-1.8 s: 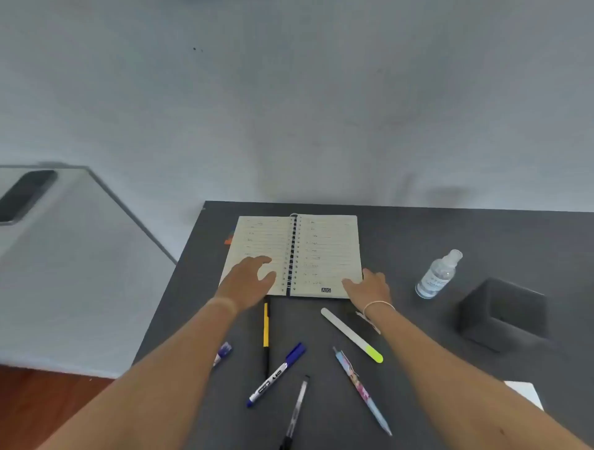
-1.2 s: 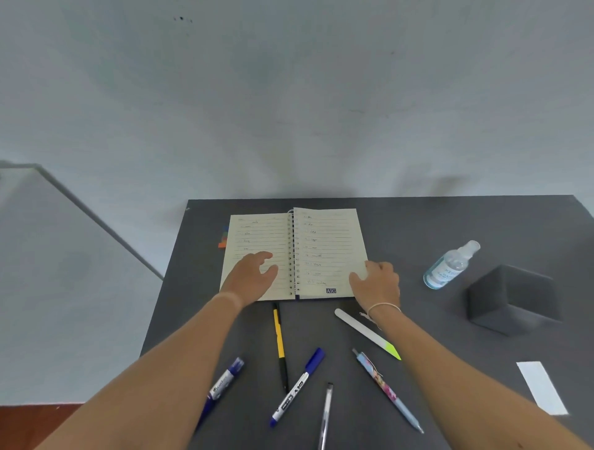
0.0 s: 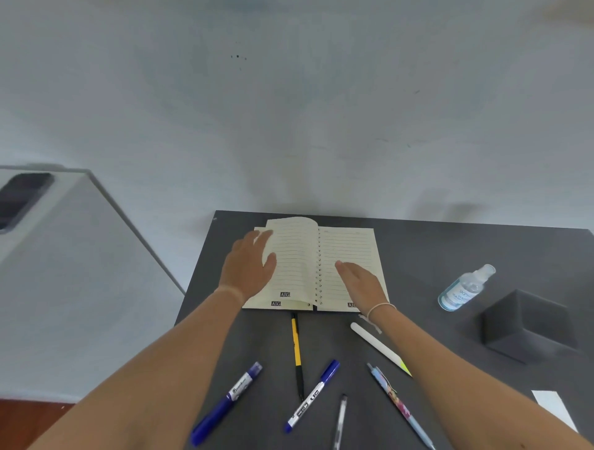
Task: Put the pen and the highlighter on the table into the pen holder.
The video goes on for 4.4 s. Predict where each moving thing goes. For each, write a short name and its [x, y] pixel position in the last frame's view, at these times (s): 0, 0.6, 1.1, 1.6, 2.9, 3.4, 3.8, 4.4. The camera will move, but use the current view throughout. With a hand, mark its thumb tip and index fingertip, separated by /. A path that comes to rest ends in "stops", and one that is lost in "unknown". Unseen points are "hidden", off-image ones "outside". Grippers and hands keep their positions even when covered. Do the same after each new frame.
lined spiral notebook page: [291, 261] [289, 265] [280, 267] stops
thick blue marker: [227, 404] [227, 404] [227, 404] [227, 404] [291, 326] [331, 301] [463, 285] [540, 298]
yellow and black pen: [297, 354] [297, 354] [297, 354] [297, 354] [293, 341] [340, 315] [483, 281] [558, 286]
white and yellow highlighter: [381, 349] [381, 349] [381, 349] [381, 349] [392, 376] [450, 343] outside outside
light blue patterned pen: [401, 406] [401, 406] [401, 406] [401, 406] [385, 379] [455, 391] [567, 330] [572, 308]
left hand: [272, 252]/[269, 229] [281, 290]/[281, 274] [266, 300]/[264, 282] [254, 344]/[244, 330] [296, 347]/[287, 343] [343, 307]/[342, 321] [482, 274]/[494, 270] [563, 286]/[575, 279]
right hand: [338, 262]/[333, 266] [341, 287]/[340, 276] [348, 295]/[349, 282] [375, 329]/[376, 329] [395, 385]/[398, 381] [443, 350]/[455, 364] outside/[590, 298] outside

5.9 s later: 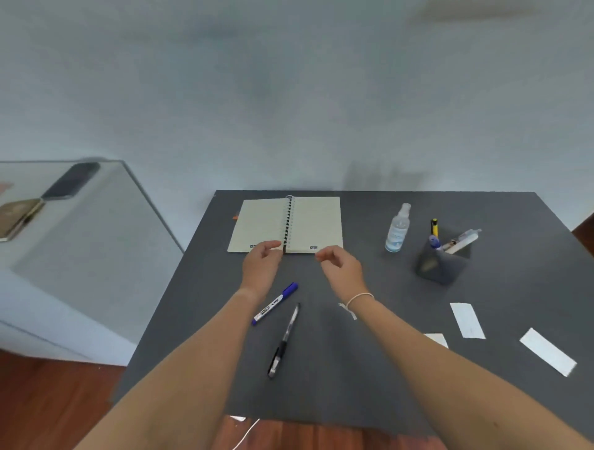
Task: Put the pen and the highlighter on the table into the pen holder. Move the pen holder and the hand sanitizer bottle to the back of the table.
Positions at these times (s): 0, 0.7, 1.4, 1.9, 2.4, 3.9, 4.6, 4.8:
white marker with blue cap: [276, 303] [278, 301] [373, 228] [436, 215] [427, 232] [443, 169] stops
clear and black pen: [284, 341] [295, 343] [426, 240] [484, 226] [465, 238] [466, 175] stops
black mesh pen holder: [444, 260] [444, 260] [444, 260] [444, 260] [444, 260] [446, 258] [461, 204] [453, 193]
left hand: [280, 253]/[283, 243] [266, 312]/[274, 310] [377, 235]/[375, 231] [454, 224]/[454, 215] [453, 233]/[449, 230] [435, 259]/[428, 244] [455, 205]/[440, 193] [448, 195]/[435, 186]
right hand: [325, 264]/[315, 258] [292, 325]/[304, 319] [427, 227]/[431, 227] [505, 213]/[508, 212] [481, 232]/[481, 234] [459, 266]/[468, 251] [479, 205]/[479, 192] [468, 196]/[469, 184]

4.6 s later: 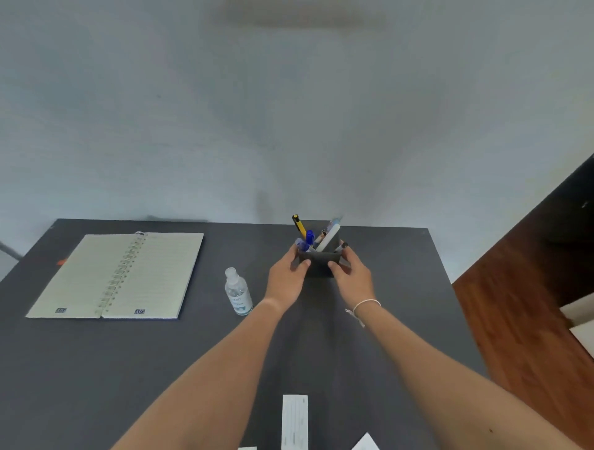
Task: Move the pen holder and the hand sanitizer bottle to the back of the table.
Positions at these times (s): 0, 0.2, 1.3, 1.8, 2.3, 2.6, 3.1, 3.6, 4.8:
black mesh pen holder: [319, 257] [318, 239] [316, 225] stops
hand sanitizer bottle: [238, 292] [238, 292] [238, 292] [238, 292] [238, 292] [238, 292] [236, 292] [253, 283] [364, 227]
left hand: [307, 262]/[298, 242] [308, 245]/[301, 228] [305, 229]/[297, 216] [302, 253]/[298, 239] [259, 319]/[259, 301] [227, 346]/[230, 327] [213, 347]/[214, 322] [225, 334]/[228, 318] [319, 302]/[322, 285]
right hand: [332, 263]/[340, 242] [330, 246]/[338, 228] [327, 232]/[336, 215] [329, 258]/[337, 241] [308, 307]/[314, 286] [273, 316]/[282, 292] [225, 301]/[239, 277] [246, 284]/[255, 273] [361, 221]/[370, 215]

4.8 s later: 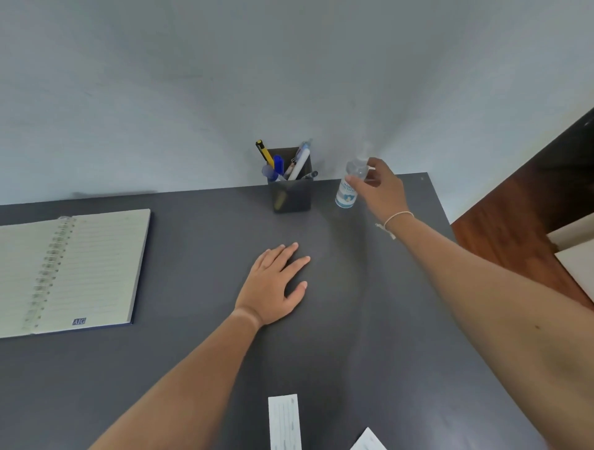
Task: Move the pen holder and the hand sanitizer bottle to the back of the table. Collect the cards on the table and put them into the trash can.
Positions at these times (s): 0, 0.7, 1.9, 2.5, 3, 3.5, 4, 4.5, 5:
hand sanitizer bottle: [352, 182] [342, 175] stops
white paper card: [285, 423] [285, 423] [285, 423] [285, 423] [285, 423] [283, 433] outside outside outside
left hand: [303, 282]/[305, 259] [303, 281]/[307, 256] [304, 284]/[304, 257] [266, 364]/[266, 328] [233, 443]/[234, 396] outside outside outside outside
right hand: [348, 176]/[359, 165] [336, 174]/[344, 158] [349, 207]/[360, 188] [342, 301]/[347, 272] [301, 391]/[304, 349] outside/[271, 410] outside/[272, 427] outside outside

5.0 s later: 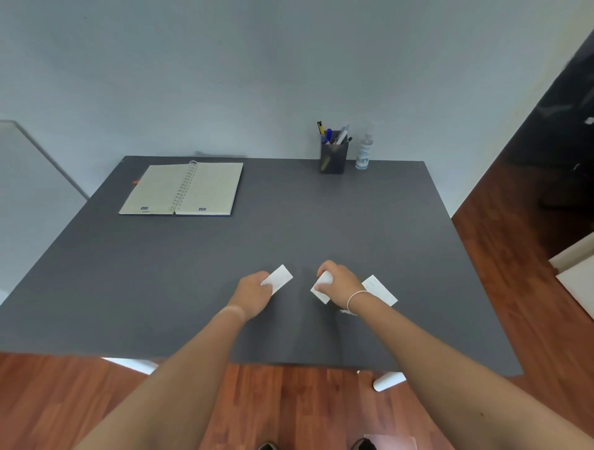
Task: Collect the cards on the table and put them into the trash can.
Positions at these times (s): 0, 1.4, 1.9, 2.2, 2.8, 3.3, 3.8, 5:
white paper card: [277, 279] [304, 262] [311, 262] [322, 268] [335, 288] [332, 285] [328, 285] [333, 276]
white paper card: [322, 287] [320, 253] [314, 260] [322, 268] [336, 287] [333, 284] [328, 285] [333, 275]
white paper card: [380, 290] [380, 290] [380, 290] [380, 290] [373, 290] [370, 288] [370, 288] [354, 271]
left hand: [263, 287]/[270, 292] [296, 258]/[308, 249] [300, 259]/[313, 254] [307, 266]/[321, 263] [322, 284]/[335, 282] [320, 281]/[334, 279] [316, 282]/[329, 279] [323, 272]/[336, 267]
right hand: [319, 285]/[318, 277] [331, 250]/[325, 233] [325, 252]/[328, 237] [372, 277]/[374, 267] [379, 299]/[390, 290] [389, 294]/[385, 289] [383, 299]/[379, 290] [371, 268]/[366, 259]

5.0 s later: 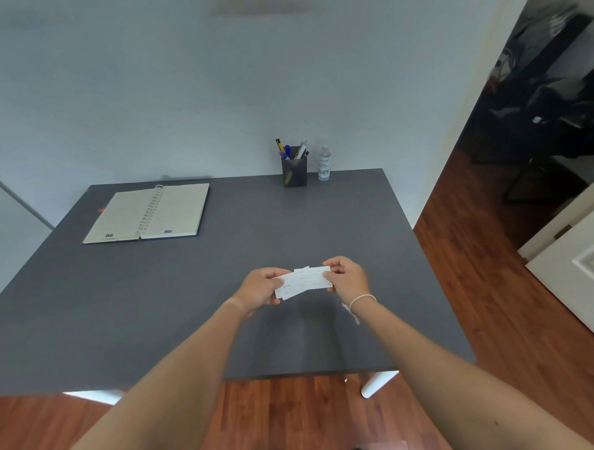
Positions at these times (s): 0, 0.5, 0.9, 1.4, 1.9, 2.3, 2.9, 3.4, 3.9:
white paper card: [293, 285] [314, 281] [328, 275] [353, 268] [364, 238] [380, 217] [409, 207] [411, 223] [401, 239]
white paper card: [293, 284] [314, 281] [328, 275] [353, 268] [364, 238] [380, 217] [409, 207] [411, 223] [401, 239]
white paper card: [313, 278] [314, 281] [329, 275] [355, 268] [365, 237] [381, 216] [410, 205] [412, 222] [402, 238]
left hand: [282, 282]/[294, 276] [302, 279]/[312, 273] [314, 270]/[319, 259] [339, 263]/[347, 255] [350, 236]/[358, 228] [367, 214]/[375, 208] [394, 199]/[399, 197] [399, 211]/[394, 205] [397, 212]/[393, 203]
right hand: [328, 274]/[322, 265] [329, 276]/[326, 268] [344, 271]/[337, 256] [368, 268]/[364, 257] [379, 242]/[373, 228] [394, 220]/[390, 209] [422, 213]/[416, 204] [423, 226]/[418, 220] [412, 238]/[407, 234]

